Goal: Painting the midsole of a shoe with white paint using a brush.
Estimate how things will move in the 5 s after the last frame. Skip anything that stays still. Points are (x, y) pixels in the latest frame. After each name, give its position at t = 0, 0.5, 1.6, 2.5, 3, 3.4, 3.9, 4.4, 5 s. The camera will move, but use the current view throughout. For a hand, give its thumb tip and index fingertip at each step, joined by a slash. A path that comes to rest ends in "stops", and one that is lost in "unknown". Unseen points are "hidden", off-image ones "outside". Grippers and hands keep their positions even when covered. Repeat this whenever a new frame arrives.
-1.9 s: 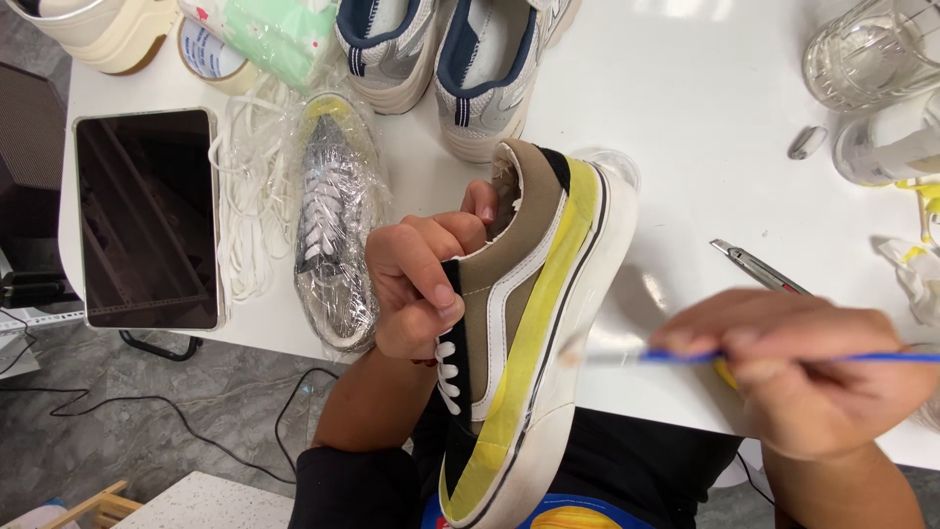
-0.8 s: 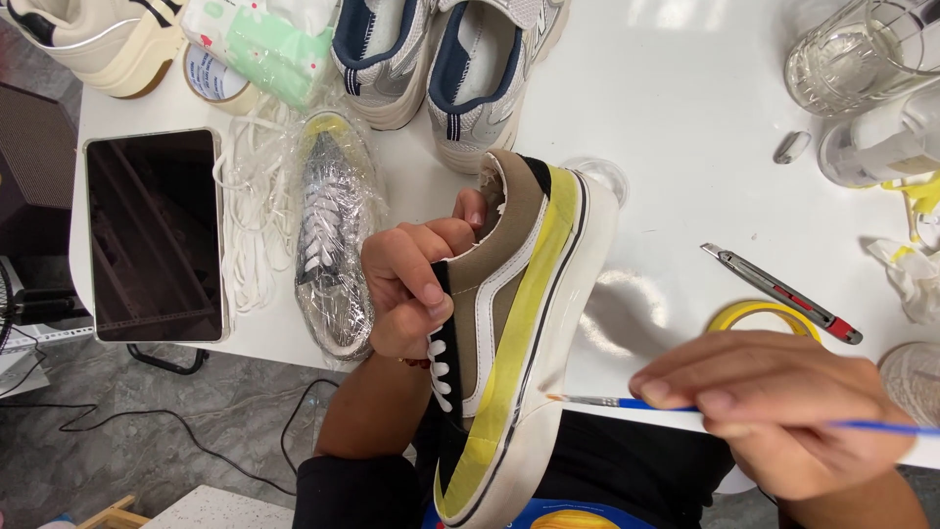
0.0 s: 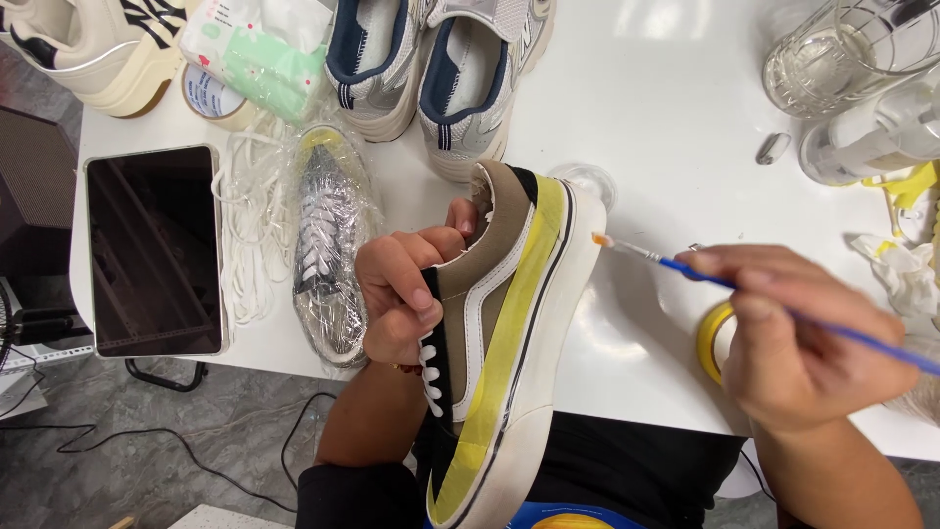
blue-handled paintbrush: (764, 300) (738, 380) (728, 329) (756, 278) (764, 269) (772, 308) (687, 411) (781, 257) (664, 206)
right hand: (743, 278)/(741, 263) (696, 368)/(693, 359) (688, 332)/(674, 323) (731, 268)/(722, 254) (738, 265)/(724, 255) (761, 286)/(752, 274) (667, 360)/(667, 361) (768, 251)/(760, 244) (638, 198)/(637, 190)

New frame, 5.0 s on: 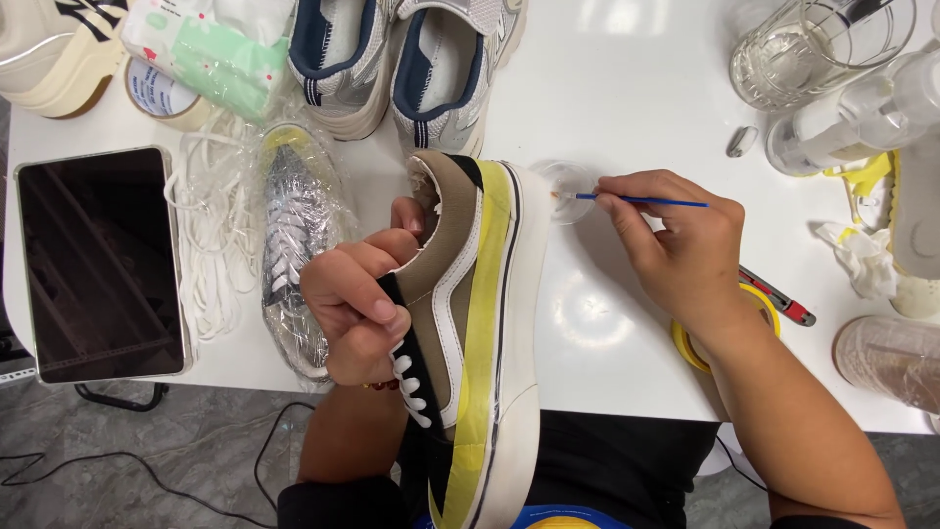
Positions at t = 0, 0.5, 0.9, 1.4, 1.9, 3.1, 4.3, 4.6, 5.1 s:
blue-handled paintbrush: (634, 200) (687, 174) (680, 172) (693, 275) (672, 317) (701, 314) (695, 369) (697, 359) (693, 408)
left hand: (399, 320)/(380, 305) (399, 317)/(382, 308) (399, 312)/(381, 302) (403, 307)/(384, 301) (413, 317)/(389, 312) (421, 329)/(405, 325) (428, 332)/(412, 331) stops
right hand: (609, 192)/(608, 184) (660, 170)/(661, 162) (661, 166)/(661, 158) (703, 269)/(694, 259) (659, 327)/(660, 313) (671, 318)/(679, 300) (681, 361)/(697, 359) (691, 357)/(703, 359) (691, 404)/(713, 393)

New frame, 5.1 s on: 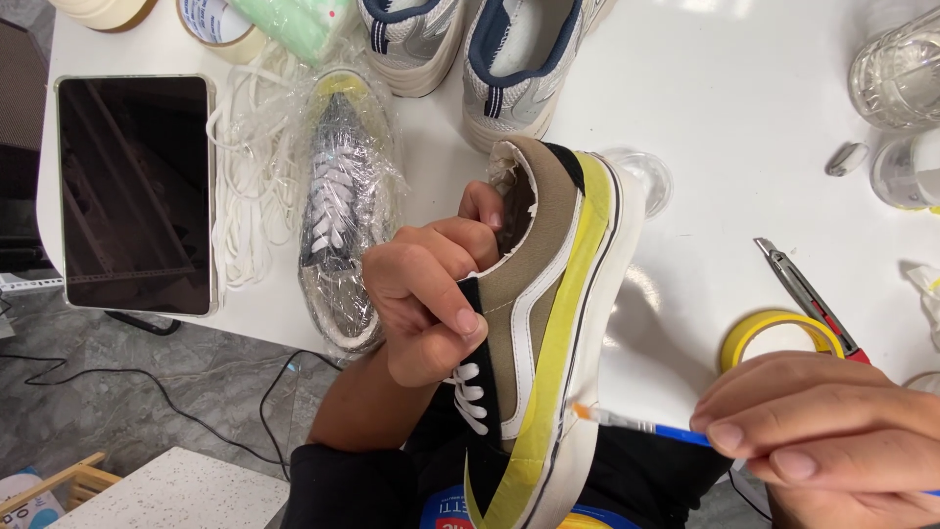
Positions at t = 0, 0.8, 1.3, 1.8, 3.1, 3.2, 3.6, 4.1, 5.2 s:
blue-handled paintbrush: (764, 453) (757, 407) (746, 375) (752, 381) (773, 318) (764, 331) (778, 330) (780, 314) (774, 315)
left hand: (474, 322)/(465, 322) (481, 328)/(465, 327) (485, 327)/(473, 328) (488, 332)/(477, 329) (490, 340)/(479, 339) (491, 342)/(481, 338) (495, 344)/(484, 342) (496, 345)/(490, 344) (499, 350)/(493, 348)
right hand: (758, 445)/(796, 443) (778, 406)/(803, 383) (752, 375)/(755, 349) (744, 378)/(755, 369) (758, 321)/(765, 321) (749, 333)/(758, 330) (766, 328)/(775, 328) (770, 309)/(778, 305) (758, 315)/(768, 311)

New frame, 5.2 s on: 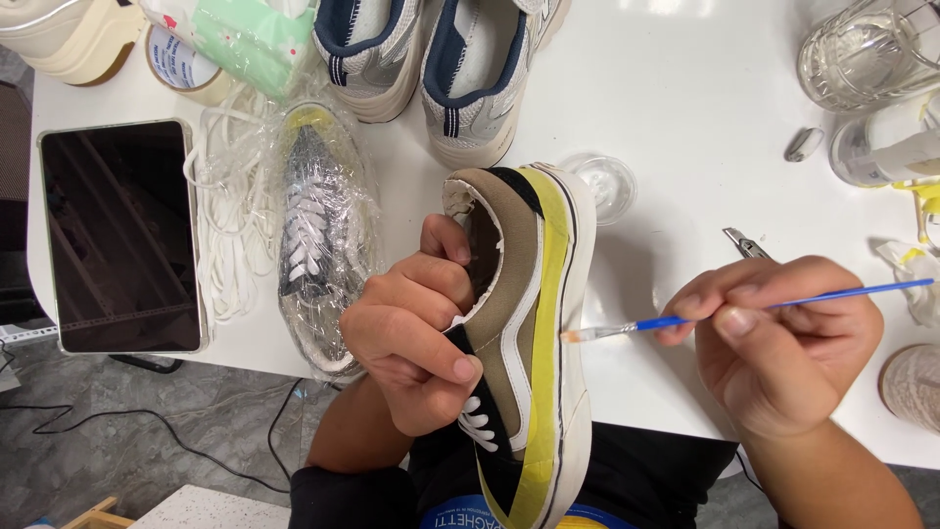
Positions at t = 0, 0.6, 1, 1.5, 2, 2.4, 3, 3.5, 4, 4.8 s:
blue-handled paintbrush: (749, 309) (755, 313) (758, 316) (750, 318) (750, 312) (766, 314) (765, 317) (757, 350) (751, 380) (766, 326)
right hand: (734, 308)/(742, 305) (738, 311)/(749, 308) (739, 315)/(750, 311) (730, 316)/(738, 313) (723, 308)/(731, 301) (752, 309)/(762, 301) (746, 307)/(757, 303) (741, 338)/(753, 332) (730, 369)/(744, 365) (738, 323)/(744, 315)

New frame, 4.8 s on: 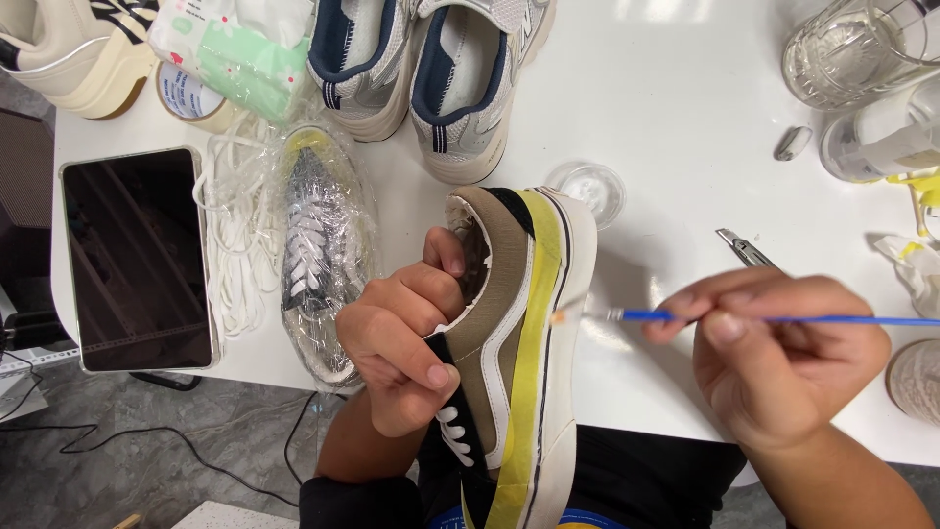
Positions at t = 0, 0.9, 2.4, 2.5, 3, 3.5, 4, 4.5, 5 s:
blue-handled paintbrush: (749, 317) (764, 284) (764, 398) (763, 401) (766, 391) (760, 407) (751, 419) (746, 430) (750, 455)
left hand: (458, 376)/(438, 374) (453, 385)/(435, 385) (471, 482)/(452, 498) (466, 481)/(453, 494) (467, 477)/(452, 496) (471, 471)/(450, 491) (460, 480)/(442, 480) (449, 442)/(430, 460) (440, 418)/(421, 426)
right hand: (722, 316)/(728, 308) (771, 276)/(774, 273) (835, 439)/(833, 397) (826, 430)/(824, 390) (840, 424)/(828, 386) (819, 424)/(811, 391) (792, 439)/(784, 401) (785, 446)/(765, 409) (760, 459)/(734, 431)

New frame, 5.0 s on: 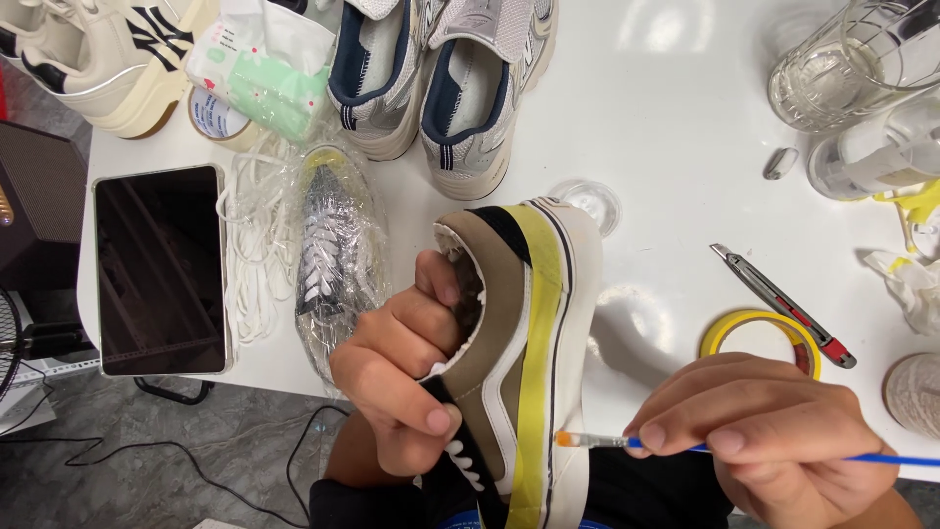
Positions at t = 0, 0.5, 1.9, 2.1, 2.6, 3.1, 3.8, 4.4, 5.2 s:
brown and black sneaker with yellow masking tape: (517, 363) (502, 357) (507, 356) (506, 355) (505, 358) (498, 345) (500, 342) (503, 343) (489, 360)
blue-handled paintbrush: (749, 450) (752, 435) (751, 360) (745, 400) (744, 347) (706, 382) (717, 387) (718, 402) (734, 360)
left hand: (453, 412)/(436, 417) (440, 383)/(421, 379) (441, 364)/(422, 359) (446, 363)/(426, 362) (437, 370)/(420, 367) (416, 356)/(408, 347) (427, 355)/(411, 346) (432, 348)/(415, 346) (397, 341)/(400, 331)
right hand: (758, 454)/(733, 427) (747, 449)/(723, 430) (734, 362)/(715, 335) (736, 400)/(716, 372) (754, 345)/(737, 324) (692, 389)/(666, 382) (684, 399)/(666, 394) (702, 405)/(681, 401) (717, 364)/(694, 353)

